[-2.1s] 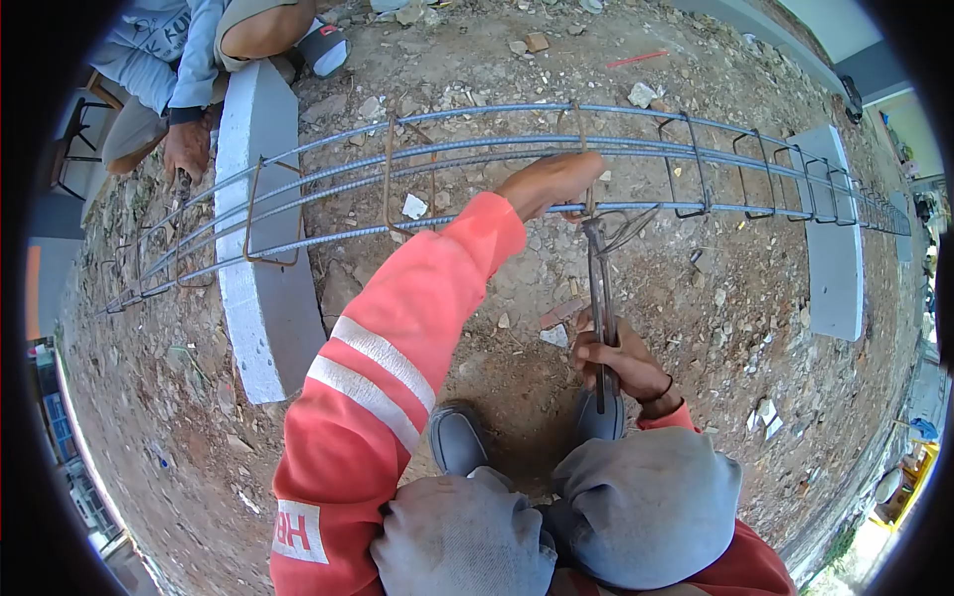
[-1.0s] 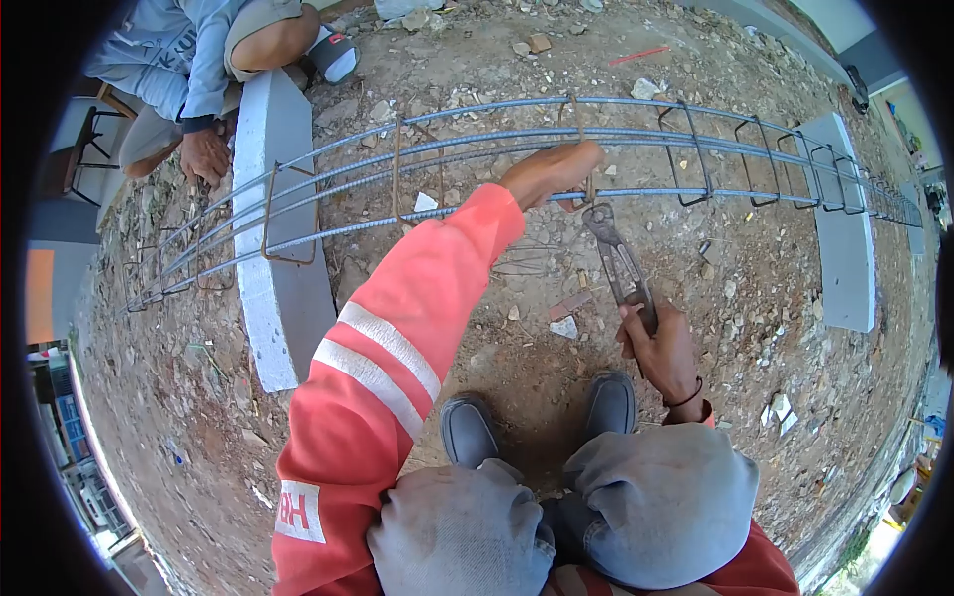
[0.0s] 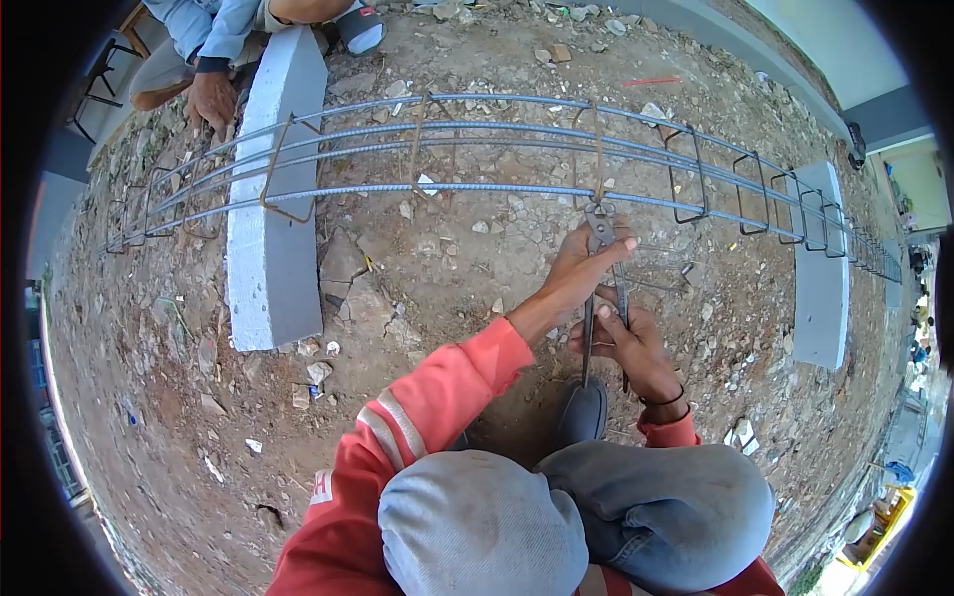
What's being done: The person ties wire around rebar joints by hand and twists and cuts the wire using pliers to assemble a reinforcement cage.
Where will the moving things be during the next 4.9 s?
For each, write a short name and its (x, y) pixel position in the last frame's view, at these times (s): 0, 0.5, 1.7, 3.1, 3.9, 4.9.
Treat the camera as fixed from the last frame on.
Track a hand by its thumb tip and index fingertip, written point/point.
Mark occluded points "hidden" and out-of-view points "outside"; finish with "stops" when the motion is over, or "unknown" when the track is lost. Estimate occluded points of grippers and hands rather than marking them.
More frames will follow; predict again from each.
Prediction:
long steel pliers: (604, 291) (609, 290) (604, 286) hidden (612, 338) (612, 338)
length of thin tie wire: (641, 271) (634, 256) (610, 244) (551, 275) (474, 237) (417, 202)
left hand: (632, 242)/(625, 226) (638, 235)/(644, 232) (635, 237)/(625, 249) (513, 254)/(536, 260) (338, 222)/(319, 213) (314, 233)/(306, 227)
right hand: (602, 310)/(588, 292) (593, 320)/(591, 316) (578, 334)/(580, 335) (581, 296)/(580, 301) (483, 259)/(474, 255) (413, 205)/(411, 209)

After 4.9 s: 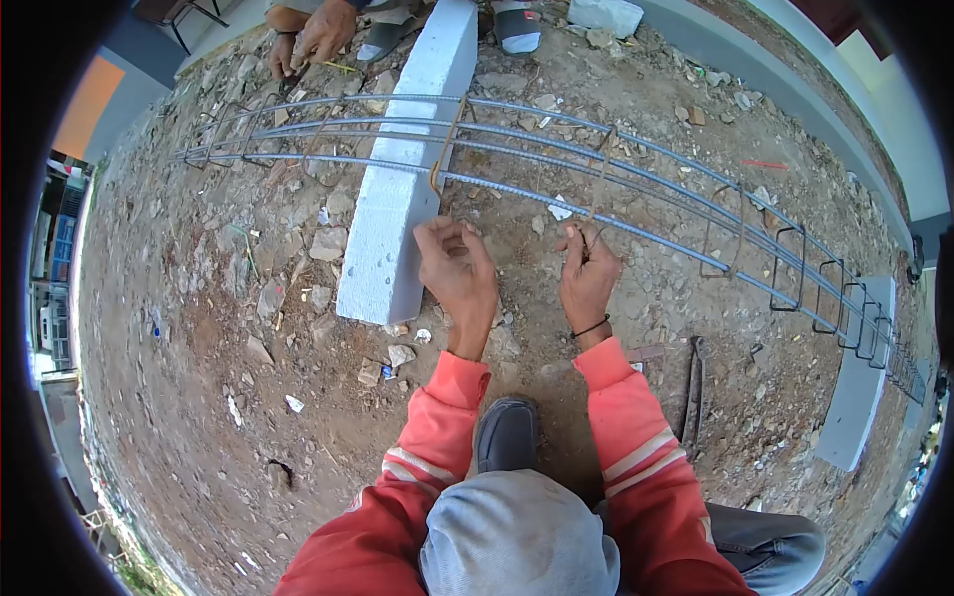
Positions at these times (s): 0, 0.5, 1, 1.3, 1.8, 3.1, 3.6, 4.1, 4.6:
length of thin tie wire: (572, 226) (587, 234) (586, 246) (587, 237) (584, 238) (626, 187) (628, 216) (631, 228) (612, 225)
left hand: (471, 223)/(461, 214) (593, 222)/(580, 214) (594, 217)/(577, 184) (595, 226)/(575, 199) (596, 221)/(582, 201) (595, 222)/(578, 211) stops
right hand: (573, 229)/(566, 231) (581, 246)/(579, 240) (580, 255)/(585, 255) (586, 239)/(590, 243) (582, 237)/(579, 238) (643, 184)/(666, 171) (635, 240)/(628, 212) (628, 281)/(625, 264) (582, 237)/(588, 218)

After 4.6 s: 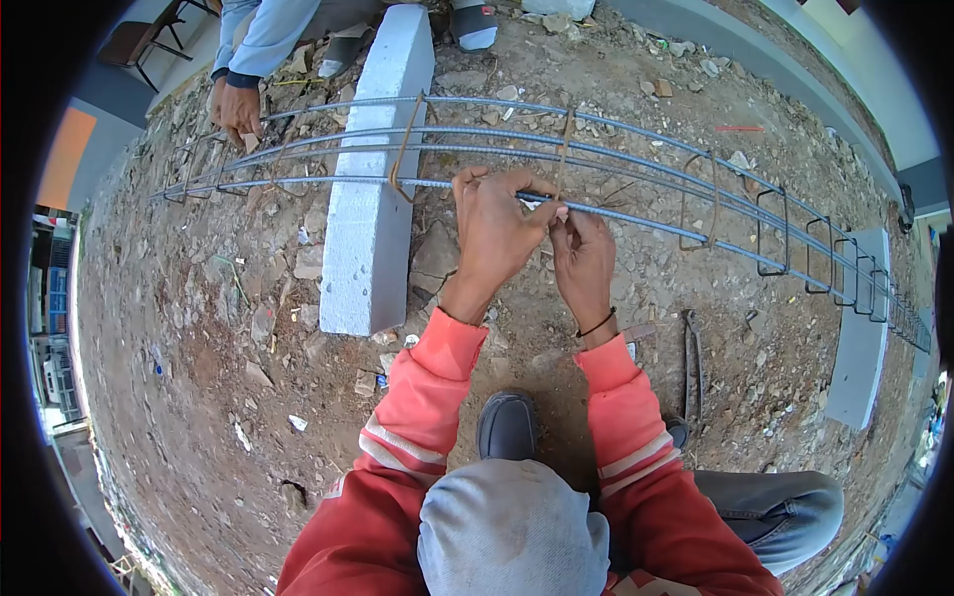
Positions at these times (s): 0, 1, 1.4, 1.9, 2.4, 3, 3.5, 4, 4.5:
long steel pliers: (692, 365) (692, 365) (692, 365) (690, 355) (688, 347) (667, 285) (594, 217) (565, 218) (562, 238)
length of thin tie wire: (569, 210) (543, 241) (554, 187) (588, 266) (588, 266) (588, 266) (588, 266) (588, 266) (568, 273)
left hand: (561, 211)/(547, 200) (543, 215)/(553, 204) (560, 218)/(553, 189) (541, 229)/(523, 193) (562, 165)/(581, 175) (557, 161)/(571, 172) (562, 155)/(577, 170) stops
right hand: (552, 225)/(556, 205) (551, 254)/(562, 261) (574, 181)/(584, 184) (617, 232)/(605, 256) (680, 355)/(705, 350) (661, 312)/(696, 260) (682, 229)/(651, 206) (630, 212)/(630, 197) (628, 230)/(624, 217)

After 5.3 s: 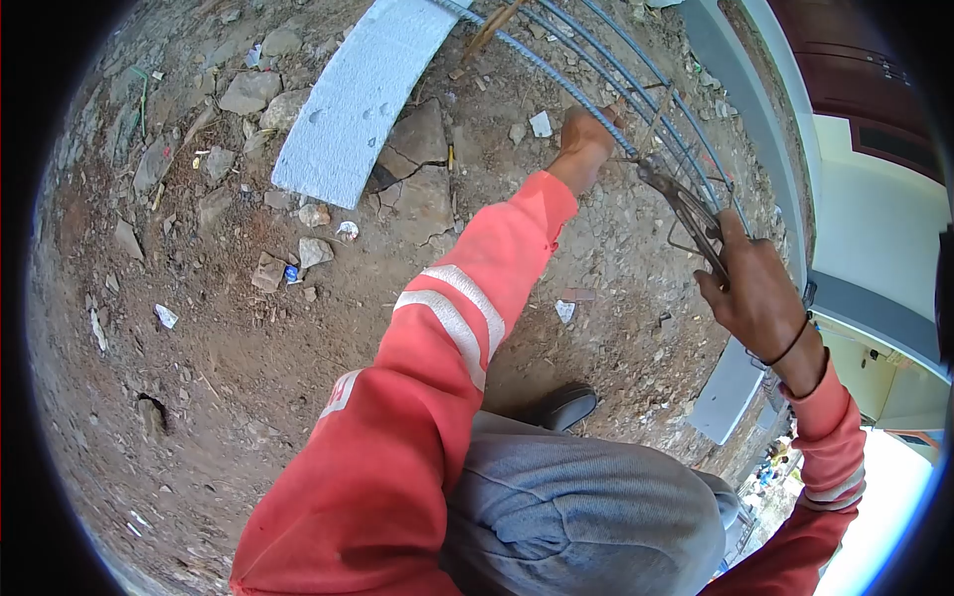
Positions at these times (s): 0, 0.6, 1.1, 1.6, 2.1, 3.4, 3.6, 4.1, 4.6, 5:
long steel pliers: (690, 216) (716, 193) (704, 157) (707, 202) (706, 160) (709, 182) (710, 176) (709, 171) (704, 194) (713, 194)
length of thin tie wire: (678, 223) (667, 143) (684, 182) (646, 215) (669, 207) (708, 136) (705, 135) (699, 135) (683, 184) (677, 216)
right hand: (715, 270)/(721, 238) (764, 224)/(765, 202) (772, 153)/(756, 127) (753, 284)/(740, 226) (793, 164)/(775, 136) (785, 214)/(781, 190) (787, 203)/(781, 180) (774, 187)/(790, 173) (752, 244)/(780, 236) (774, 239)/(780, 201)

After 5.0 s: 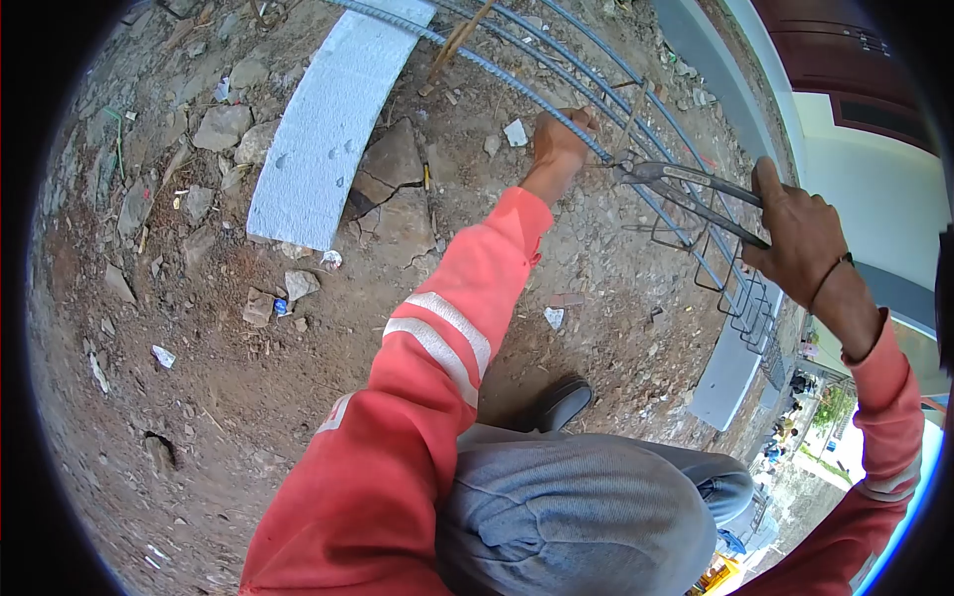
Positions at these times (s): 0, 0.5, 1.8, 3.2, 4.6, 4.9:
long steel pliers: (693, 194) (693, 204) (564, 274) stops
length of thin tie wire: (656, 223) (645, 181) (624, 322) (890, 154) (451, 59) (452, 66)
left hand: (588, 110)/(595, 133) (585, 112)/(594, 128) (654, 294)/(643, 303) unknown
right hand: (758, 239)/(763, 199) (731, 285)/(752, 284) (643, 316)/(616, 256) (916, 195)/(890, 186) (427, 73)/(444, 70) (439, 76)/(448, 72)

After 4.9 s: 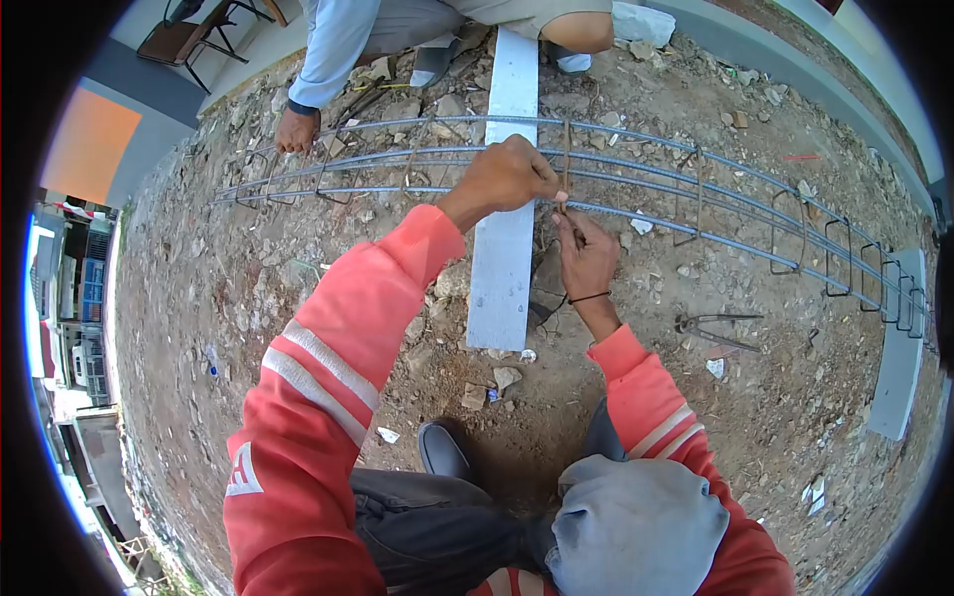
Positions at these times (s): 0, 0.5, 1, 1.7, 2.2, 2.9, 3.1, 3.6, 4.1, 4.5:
length of thin tie wire: (562, 209) (565, 219) (552, 223) (544, 253) (551, 221) (554, 217) (555, 216) (571, 185) (570, 188) (565, 207)
left hand: (558, 200)/(546, 188) (553, 195)/(545, 182) (553, 190)/(537, 181) (549, 215)/(530, 225) (534, 189)/(523, 181) (561, 206)/(537, 192) (559, 205)/(542, 189) (557, 203)/(547, 196) stops
right hand: (557, 218)/(562, 212) (566, 237)/(570, 231) (554, 244)/(540, 246) (554, 273)/(548, 269) (564, 242)/(552, 239) (552, 220)/(544, 224) (550, 224)/(545, 227) (583, 186)/(590, 184) (586, 200)/(606, 195) (581, 224)/(573, 190)

